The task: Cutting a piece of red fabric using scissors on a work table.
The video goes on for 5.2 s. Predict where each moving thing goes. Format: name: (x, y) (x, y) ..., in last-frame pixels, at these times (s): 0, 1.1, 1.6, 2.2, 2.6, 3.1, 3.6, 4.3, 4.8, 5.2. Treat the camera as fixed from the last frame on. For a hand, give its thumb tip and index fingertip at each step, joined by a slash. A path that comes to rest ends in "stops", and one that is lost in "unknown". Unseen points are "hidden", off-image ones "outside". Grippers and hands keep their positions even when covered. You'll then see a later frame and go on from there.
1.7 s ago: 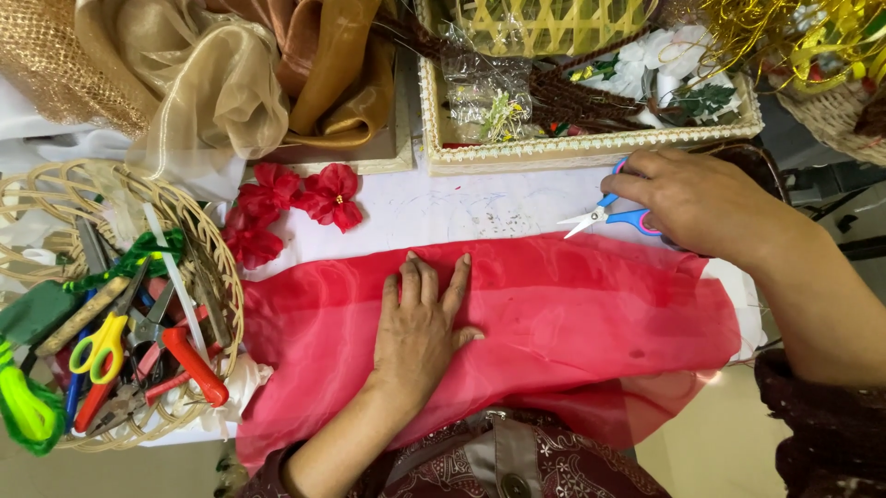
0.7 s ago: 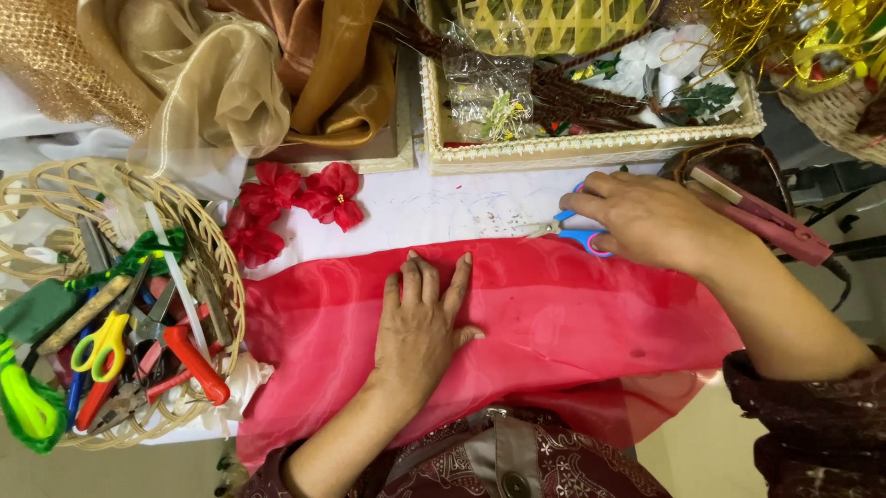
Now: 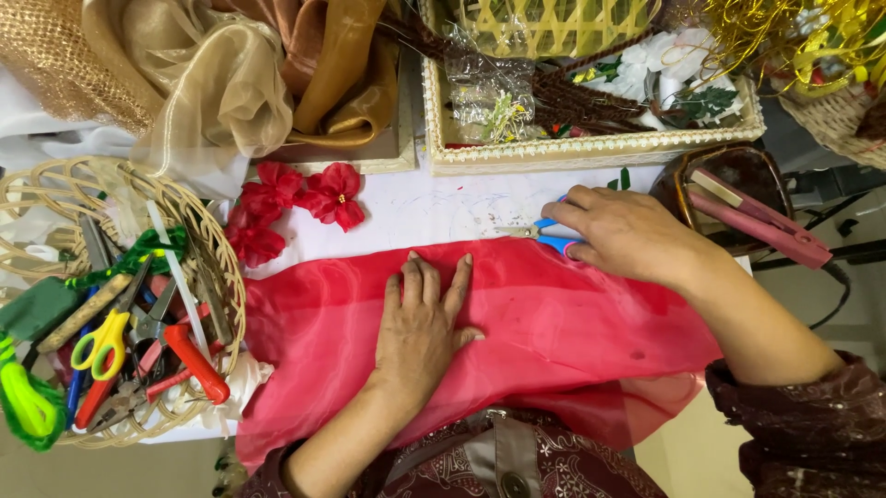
blue and pink scissors: (544, 234) (540, 235) (540, 235) (534, 233) (516, 234) (513, 234) (514, 237) (506, 235) (501, 237) (491, 238)
right hand: (570, 253)/(551, 218) (565, 254)/(550, 224) (567, 246)/(551, 224) (561, 245)/(541, 225) (544, 254)/(523, 225) (541, 253)/(519, 226) (542, 260)/(521, 231) (533, 254)/(513, 228) (529, 253)/(507, 230) (520, 254)/(499, 231)

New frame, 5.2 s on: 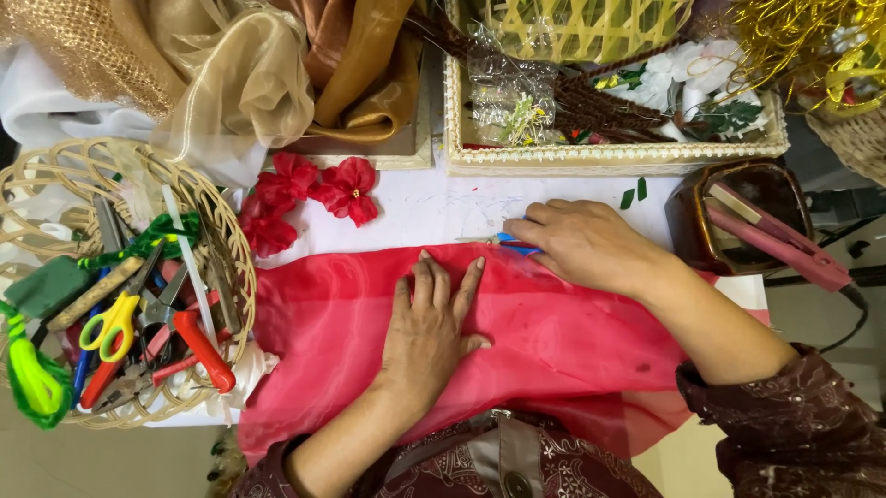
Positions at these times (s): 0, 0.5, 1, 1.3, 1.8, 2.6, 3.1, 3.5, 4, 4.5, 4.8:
blue and pink scissors: (505, 241) (496, 242) (490, 242) (488, 242) (484, 242) (474, 242) (469, 240) (474, 241) (469, 242) (455, 245) (454, 243)
left hand: (486, 345)/(478, 259) (487, 345)/(478, 259) (487, 345)/(478, 260) (488, 345)/(478, 260) (487, 346)/(479, 260) (487, 346)/(478, 262) (487, 349)/(478, 263) (497, 357)/(461, 266) stops
right hand: (533, 259)/(513, 234) (523, 263)/(500, 234) (518, 264)/(497, 235) (518, 257)/(495, 235) (512, 262)/(491, 236) (501, 257)/(478, 233) (496, 255)/(475, 232) (497, 253)/(478, 234) (492, 252)/(477, 236) (478, 260)/(462, 237) (481, 256)/(463, 235)

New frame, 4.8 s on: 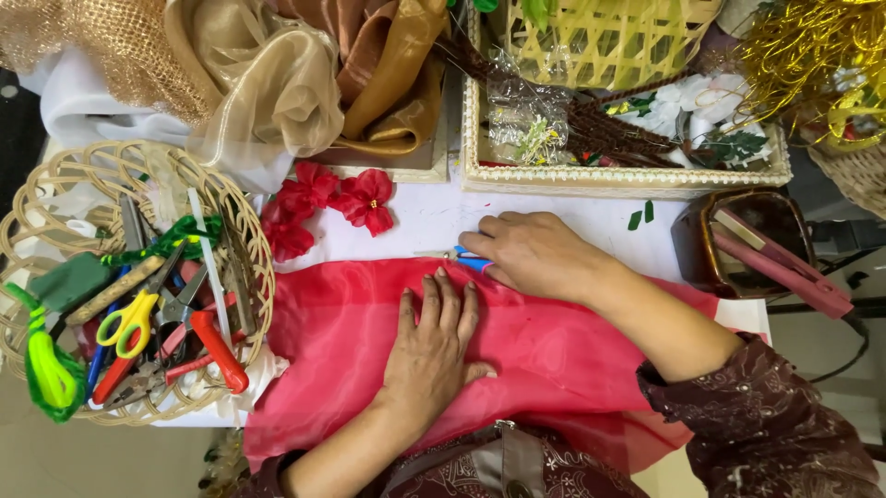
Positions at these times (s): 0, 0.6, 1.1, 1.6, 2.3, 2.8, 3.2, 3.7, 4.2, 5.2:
blue and pink scissors: (464, 257) (455, 258) (450, 252) (504, 223) (510, 213) stops
left hand: (498, 374)/(467, 283) (496, 371)/(466, 284) (495, 369)/(467, 284) (498, 369)/(467, 282) (496, 359)/(463, 275) (496, 350)/(464, 274) (392, 262)/(396, 238) (371, 250)/(366, 230) (364, 255)/(356, 231) (362, 252)/(346, 231)
right hand: (490, 270)/(473, 249) (476, 270)/(461, 248) (476, 257)/(466, 251) (539, 233)/(518, 217) (483, 287)/(481, 264) (532, 293)/(527, 282) (554, 290)/(546, 281) (560, 289)/(549, 281) (568, 288)/(559, 275) (447, 310)/(437, 270)

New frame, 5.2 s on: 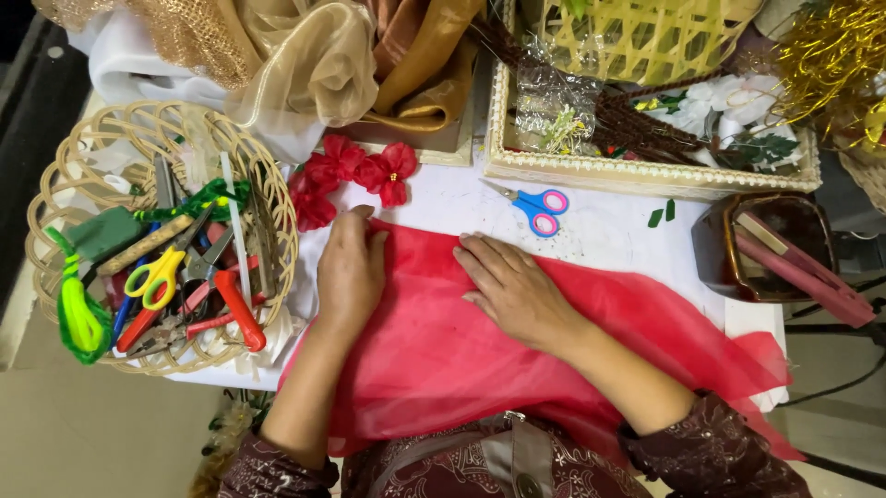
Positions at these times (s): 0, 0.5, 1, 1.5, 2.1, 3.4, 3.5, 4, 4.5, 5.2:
left hand: (382, 233)/(369, 211) (390, 246)/(377, 231) (377, 224)/(368, 223) (367, 225)/(362, 218) (363, 226)/(360, 212) (367, 226)/(363, 206) (367, 225)/(363, 205) (384, 230)/(387, 223) (438, 275)/(434, 244) (462, 280)/(443, 226)
right hand: (462, 295)/(456, 255) (464, 295)/(455, 255) (466, 294)/(456, 256) (471, 300)/(458, 258) (497, 262)/(490, 233) (500, 253)/(484, 248) stops

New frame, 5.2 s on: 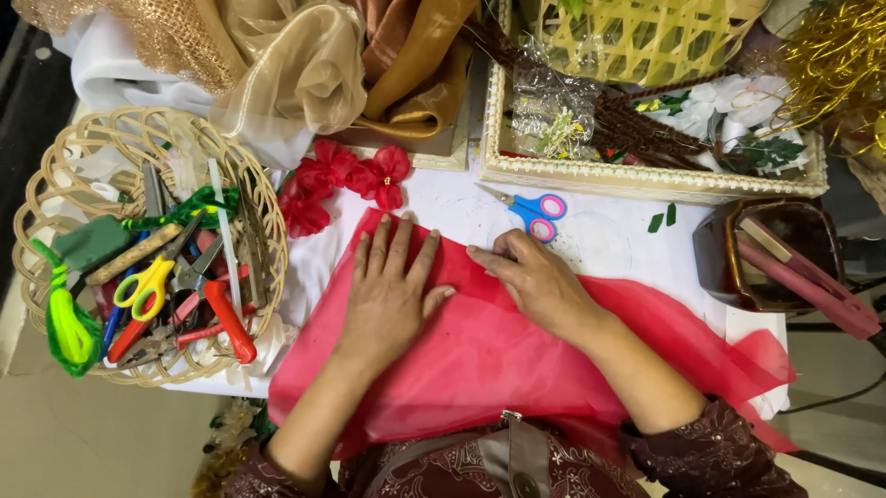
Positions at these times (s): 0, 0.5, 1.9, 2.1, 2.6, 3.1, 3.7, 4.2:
blue and pink scissors: (527, 210) (527, 210) (527, 210) (528, 212) (523, 222) (565, 242) (571, 251) (556, 256)
left hand: (455, 289)/(436, 233) (449, 294)/(432, 235) (453, 349)/(467, 266) (452, 350)/(468, 266) (446, 349)/(466, 267) stops
right hand: (491, 268)/(478, 262) (494, 270)/(487, 269) (527, 253)/(514, 224) (553, 231)/(550, 201) (555, 234)/(536, 206) (594, 256)/(575, 229) (604, 267)/(586, 238) (585, 275)/(567, 241)

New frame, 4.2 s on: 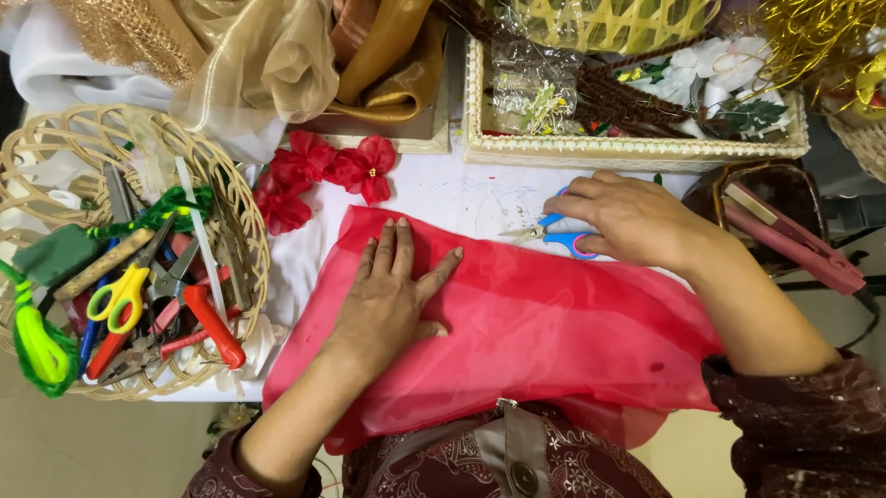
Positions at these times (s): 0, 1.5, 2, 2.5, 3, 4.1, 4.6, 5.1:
blue and pink scissors: (550, 232) (518, 242) (512, 244) (516, 246) (505, 246) (493, 246) (488, 245) (482, 242)
right hand: (580, 249)/(559, 217) (544, 262)/(527, 228) (538, 268)/(520, 232) (544, 267)/(528, 239) (531, 271)/(518, 239) (512, 271)/(504, 237) (509, 267)/(499, 236) (503, 265)/(492, 232)

